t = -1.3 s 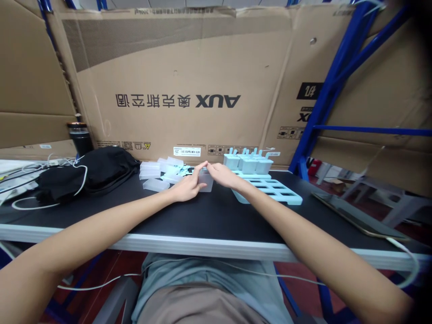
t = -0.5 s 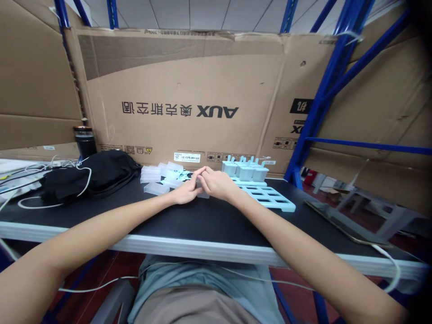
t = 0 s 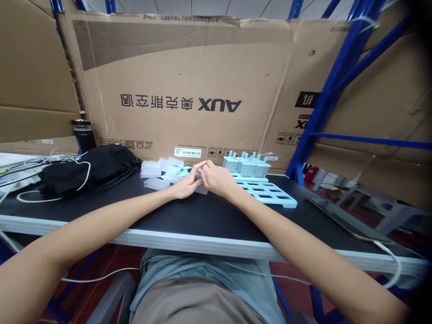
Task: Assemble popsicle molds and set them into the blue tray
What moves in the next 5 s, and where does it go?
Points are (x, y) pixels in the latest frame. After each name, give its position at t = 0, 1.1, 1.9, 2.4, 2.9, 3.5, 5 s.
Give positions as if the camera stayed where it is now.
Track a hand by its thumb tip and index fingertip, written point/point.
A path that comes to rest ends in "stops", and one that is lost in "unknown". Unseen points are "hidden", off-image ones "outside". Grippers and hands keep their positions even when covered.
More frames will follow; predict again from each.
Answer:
clear popsicle mold: (201, 186) (195, 182) (188, 172) (195, 178) (198, 180) (197, 180) (233, 169)
light blue mold lid: hidden (197, 172) (192, 161) (198, 169) (199, 171) (198, 170) (231, 159)
light blue popsicle stick: hidden hidden hidden (203, 151) (202, 157) (199, 163) (230, 153)
left hand: (205, 180)/(207, 162) (196, 171)/(200, 169) (188, 168)/(190, 160) (196, 176)/(193, 170) (199, 181)/(191, 171) (199, 181)/(189, 173) (175, 197)/(179, 189)

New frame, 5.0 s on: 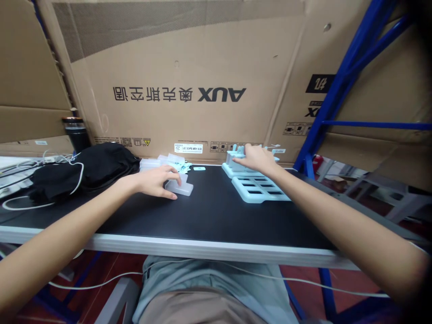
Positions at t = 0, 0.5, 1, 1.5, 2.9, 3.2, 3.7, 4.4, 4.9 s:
clear popsicle mold: (238, 165) (242, 175) (240, 167) stops
clear popsicle mold: hidden hidden (183, 184) (187, 184) (213, 165) (206, 173) (214, 172) (201, 161) (208, 172)
light blue mold lid: (199, 168) (199, 168) (199, 168) (199, 168) (199, 168) (199, 168) (199, 168) (201, 169) (209, 183)
clear popsicle mold: (181, 188) (199, 189) (198, 192) (195, 193) (185, 203) (185, 203) (185, 203) (185, 203) (189, 184)
left hand: (176, 197)/(180, 188) (197, 196)/(199, 188) (179, 171)/(182, 172) (176, 180)/(179, 181) (193, 172)/(190, 169) (193, 173)/(193, 169) (183, 179)/(184, 177) (190, 192)/(194, 184) (182, 175)/(187, 176)
right hand: (234, 158)/(246, 154) (233, 166)/(239, 165) (235, 168)/(243, 163) (200, 198)/(191, 183) (219, 165)/(219, 166) (212, 173)/(212, 171) (220, 173)/(218, 167) (204, 163)/(195, 161) (210, 181)/(205, 170)

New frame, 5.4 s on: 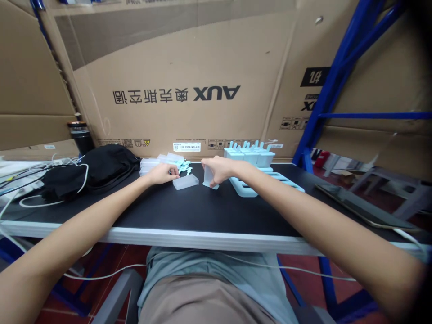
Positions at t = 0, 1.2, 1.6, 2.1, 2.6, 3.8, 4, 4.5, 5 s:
clear popsicle mold: (210, 176) (213, 157) (201, 169) (196, 170) (235, 156) (238, 165) stops
light blue mold lid: (211, 185) (202, 161) (189, 169) (188, 164) (235, 144) (238, 158) stops
light blue popsicle stick: (180, 171) (187, 170) (185, 165) (180, 159) (235, 138) (241, 151) (240, 151) (236, 153) (236, 153)
clear popsicle mold: (186, 182) (186, 182) (186, 182) (186, 182) (187, 182) (187, 180) (187, 179) (191, 181) (199, 183)
left hand: (178, 178)/(177, 177) (188, 174)/(185, 169) (188, 167)/(181, 163) (186, 163)/(180, 158) (191, 178)/(191, 177) (190, 187)/(194, 181) (190, 186)/(194, 179) (192, 188)/(194, 175) (167, 166)/(164, 159)
right hand: (212, 187)/(205, 172) (207, 162)/(213, 154) (195, 174)/(206, 167) (195, 169)/(197, 159) (236, 151)/(238, 143) (240, 161)/(247, 161) (241, 160)/(246, 160) (238, 147)/(236, 144) (202, 190)/(198, 180)

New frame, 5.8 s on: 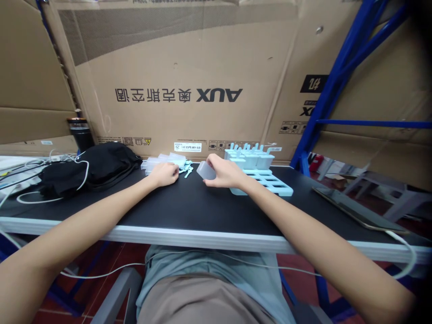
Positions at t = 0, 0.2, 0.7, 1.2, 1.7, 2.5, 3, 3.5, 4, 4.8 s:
clear popsicle mold: (207, 170) (206, 169) (208, 166) (201, 176) (201, 178) (210, 173) (214, 170) (210, 176) (208, 178) (206, 173)
light blue mold lid: hidden (182, 174) (201, 191) (201, 190) (202, 191) (210, 184) (212, 181) (201, 176) (197, 177) (196, 170)
light blue popsicle stick: hidden hidden hidden hidden hidden (195, 173) (194, 177) (187, 173) (187, 166) (192, 164)
left hand: (177, 173)/(177, 173) (181, 179)/(184, 179) (195, 196)/(194, 186) (199, 195)/(192, 177) (198, 193)/(196, 180) (196, 178)/(196, 176) (195, 179)/(194, 178) (188, 175)/(191, 175) (184, 162)/(191, 166) (191, 162)/(194, 158)
right hand: (206, 181)/(209, 168) (205, 179)/(210, 166) (202, 176)/(208, 163) (197, 186)/(198, 171) (201, 186)/(193, 168) (210, 180)/(205, 164) (211, 174)/(210, 164) (209, 177)/(211, 168) (208, 179)/(209, 174) (207, 175)/(210, 170)

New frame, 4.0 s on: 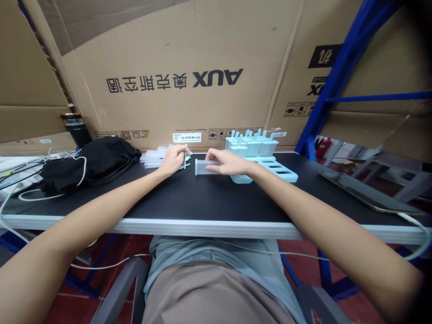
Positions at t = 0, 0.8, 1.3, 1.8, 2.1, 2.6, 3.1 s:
light blue mold lid: (196, 167) (195, 160) (199, 157) (204, 153) stops
light blue popsicle stick: (186, 157) (191, 154) (194, 151) (204, 147) (207, 145) stops
left hand: (183, 153)/(190, 156) (190, 152)/(192, 148) (198, 155)/(198, 152) (186, 165)/(186, 165) (182, 161)/(186, 162) (180, 163)/(184, 156) (182, 164)/(187, 157)
right hand: (208, 169)/(209, 163) (206, 165)/(209, 159) (203, 166)/(212, 160) (204, 166)/(207, 154) stops

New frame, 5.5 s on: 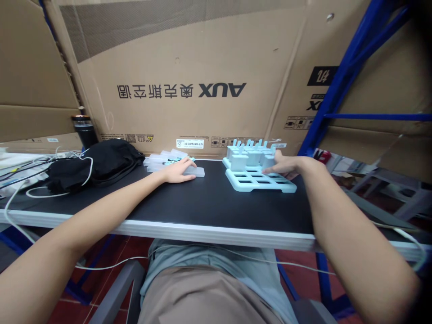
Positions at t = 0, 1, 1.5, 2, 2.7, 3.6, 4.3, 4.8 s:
clear popsicle mold: (196, 171) (196, 171) (195, 171) (185, 149) (202, 167) (210, 161) (218, 152) (220, 152)
light blue mold lid: hidden hidden hidden hidden hidden (191, 165) (219, 205) (219, 205)
left hand: (195, 177)/(196, 168) (195, 177)/(196, 169) (194, 176)/(195, 169) (187, 153)/(183, 148) (195, 163)/(196, 163) (190, 170)/(191, 172) (206, 186)/(210, 176) (215, 207)/(226, 192)

